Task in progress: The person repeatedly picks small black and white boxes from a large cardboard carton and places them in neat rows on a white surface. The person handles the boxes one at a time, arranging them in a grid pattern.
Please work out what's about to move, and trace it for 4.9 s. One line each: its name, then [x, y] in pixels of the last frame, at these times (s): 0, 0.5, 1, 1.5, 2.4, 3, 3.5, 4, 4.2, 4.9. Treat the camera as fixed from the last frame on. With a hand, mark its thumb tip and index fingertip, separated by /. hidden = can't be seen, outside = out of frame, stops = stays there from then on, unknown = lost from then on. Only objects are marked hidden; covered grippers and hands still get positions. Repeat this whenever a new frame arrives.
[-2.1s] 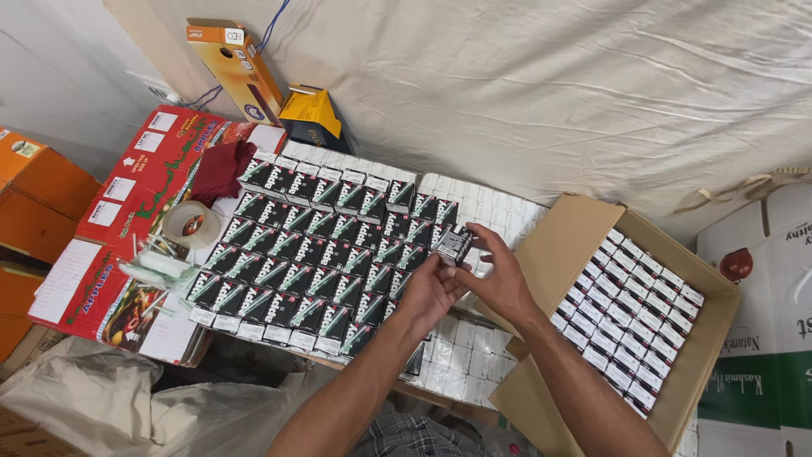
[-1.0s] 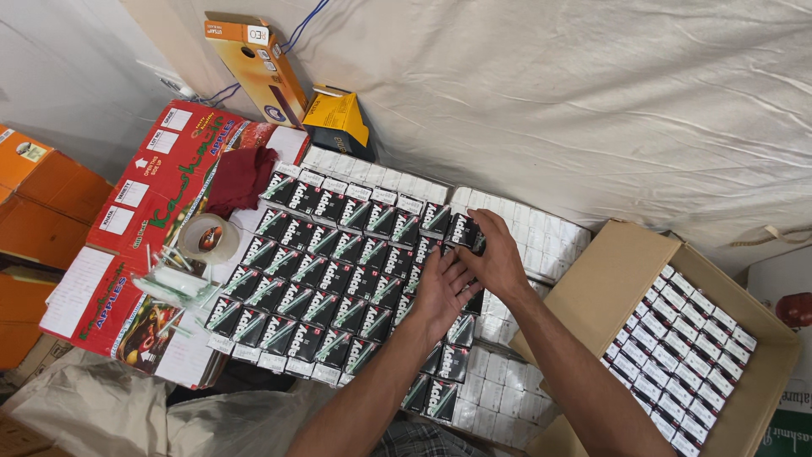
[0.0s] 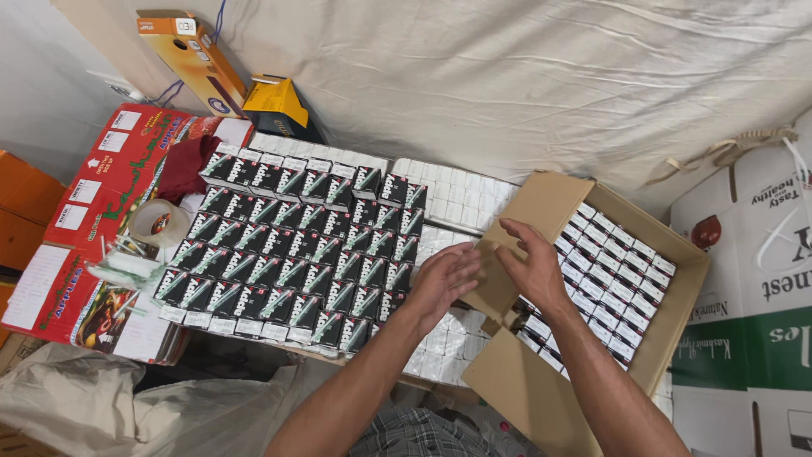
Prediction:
small black and white box: hidden hidden hidden [534, 298] [508, 258] [436, 215] [414, 190] stops
left hand: [461, 256]/[472, 243] [535, 291]/[530, 282] [548, 274]/[531, 272] [542, 277]/[530, 271] [509, 269]/[499, 245] [405, 217]/[412, 212] [380, 191]/[382, 189] [394, 206]/[396, 201] [409, 214]/[414, 207] [518, 270]/[525, 265]
right hand: [499, 248]/[501, 220] [544, 299]/[544, 288] [527, 308]/[534, 293] [522, 307]/[535, 296] [525, 259]/[526, 246] [431, 235]/[439, 195] [410, 206]/[417, 169] [414, 210]/[422, 170] [425, 210]/[434, 177] [557, 256]/[554, 245]

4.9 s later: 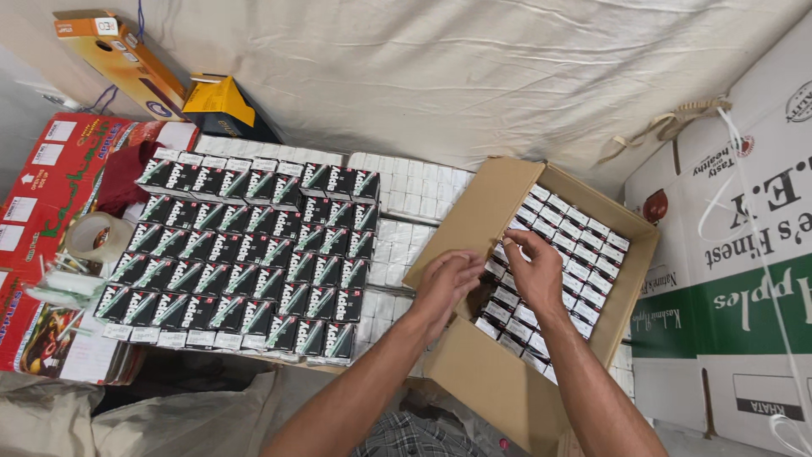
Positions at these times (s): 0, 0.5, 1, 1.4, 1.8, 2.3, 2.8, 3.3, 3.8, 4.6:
small black and white box: hidden hidden [503, 272] [503, 261] [485, 252] [401, 231] [314, 209] stops
left hand: [466, 259]/[474, 253] [511, 262]/[505, 260] [507, 257]/[510, 261] [510, 277]/[506, 251] [491, 272]/[484, 248] [377, 232]/[385, 236] [271, 221]/[303, 225] [265, 219]/[298, 220] [310, 234]/[319, 226] [470, 281]/[482, 270]
right hand: [507, 241]/[504, 231] [497, 279]/[501, 265] [490, 276]/[502, 268] [515, 269]/[525, 256] [497, 253]/[501, 240] [390, 258]/[404, 204] [312, 227]/[317, 192] [304, 223]/[308, 207] [330, 230]/[330, 215] [493, 276]/[491, 264]

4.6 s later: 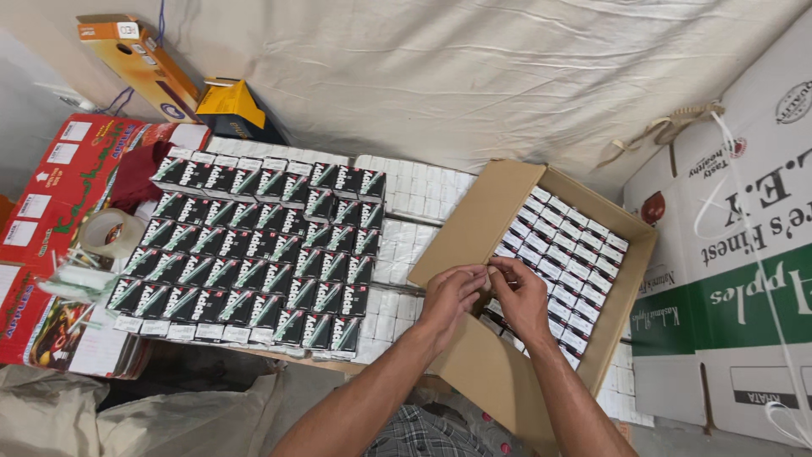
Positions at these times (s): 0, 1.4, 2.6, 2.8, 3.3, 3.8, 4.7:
small black and white box: hidden [521, 246] [385, 227] [361, 216] [345, 209] stops
left hand: [471, 276]/[483, 265] [529, 239]/[514, 243] [359, 233]/[385, 238] [332, 231]/[353, 232] [309, 223]/[335, 225] [319, 224]/[341, 222] [427, 245]/[441, 240]
right hand: [494, 271]/[492, 260] [514, 246]/[525, 245] [383, 248]/[388, 208] [358, 235]/[363, 200] [341, 225]/[343, 203] [347, 227]/[346, 208] [444, 248]/[442, 229]

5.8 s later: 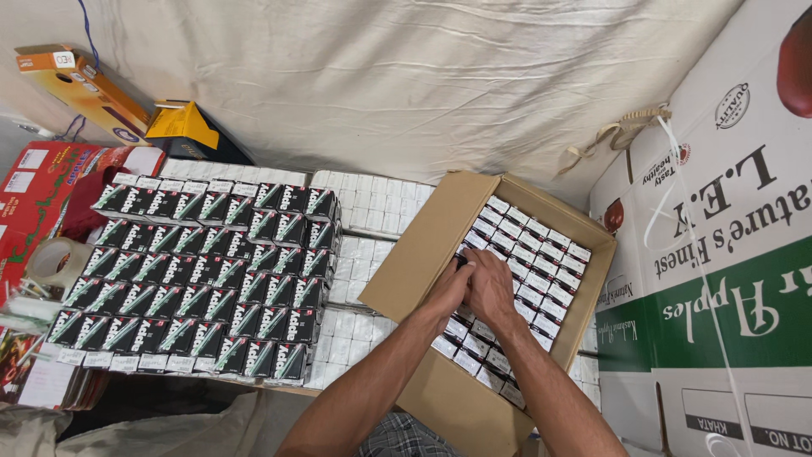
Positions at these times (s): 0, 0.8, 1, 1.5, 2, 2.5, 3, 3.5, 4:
small black and white box: hidden [460, 260] [468, 261] [448, 266] [371, 259] [325, 246] [320, 228] stops
left hand: [477, 264]/[457, 259] [473, 257]/[463, 267] [465, 267]/[453, 262] [440, 288]/[440, 254] [353, 264]/[363, 253] [299, 251]/[319, 250] [284, 246]/[307, 246] [306, 253]/[320, 250] [359, 264]/[373, 259]
right hand: [465, 281]/[465, 250] [462, 270]/[460, 254] [463, 269]/[468, 247] [450, 262]/[457, 253] [371, 285]/[376, 241] [309, 268]/[326, 236] [308, 244]/[331, 229] [311, 250]/[329, 234] [373, 251]/[379, 236]

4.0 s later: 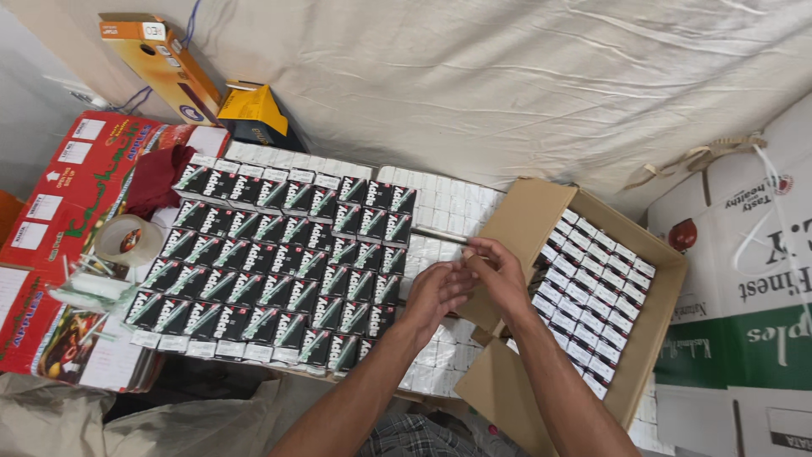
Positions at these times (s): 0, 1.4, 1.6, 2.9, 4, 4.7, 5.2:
small black and white box: hidden [543, 250] [549, 248] [436, 266] [340, 246] stops
left hand: [452, 267]/[463, 264] [555, 248]/[558, 259] [561, 246]/[553, 251] [411, 269]/[430, 290] [288, 256]/[305, 244] [311, 262]/[317, 234] [451, 292]/[461, 267]
right hand: [466, 255]/[468, 241] [554, 255]/[557, 248] [556, 254]/[562, 246] [433, 299]/[452, 256] [329, 264]/[344, 234] [357, 269]/[365, 246] [478, 287]/[483, 262]

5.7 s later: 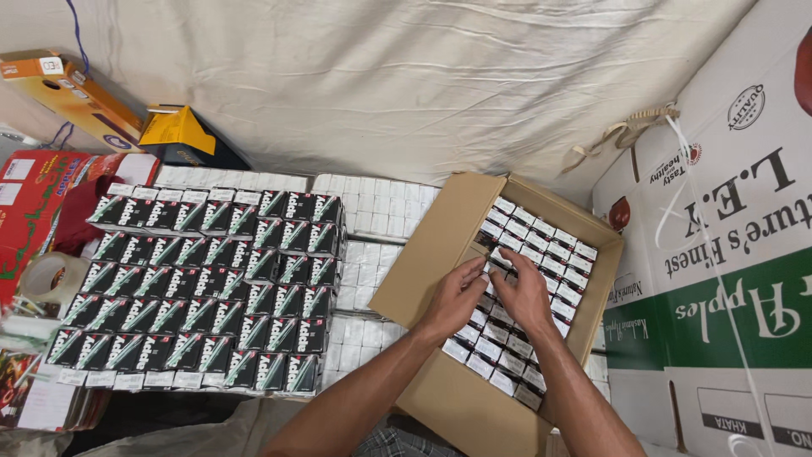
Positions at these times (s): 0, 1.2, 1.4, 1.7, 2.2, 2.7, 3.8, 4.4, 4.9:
small black and white box: hidden [491, 239] [497, 233] [499, 230] [385, 262] [300, 286] [290, 269] stops
left hand: [486, 277]/[485, 257] [514, 244]/[492, 232] [510, 241]/[491, 228] [487, 251]/[487, 225] [380, 268]/[383, 251] [280, 286]/[314, 291] [263, 303]/[279, 292] [360, 329]/[372, 320] [467, 319]/[476, 301]
right hand: [493, 272]/[499, 250] [485, 249]/[489, 228] [493, 245]/[498, 225] [492, 240]/[508, 226] [394, 265]/[397, 247] [280, 316]/[291, 270] [293, 296]/[294, 267] [389, 341]/[389, 314] [477, 321]/[482, 296]

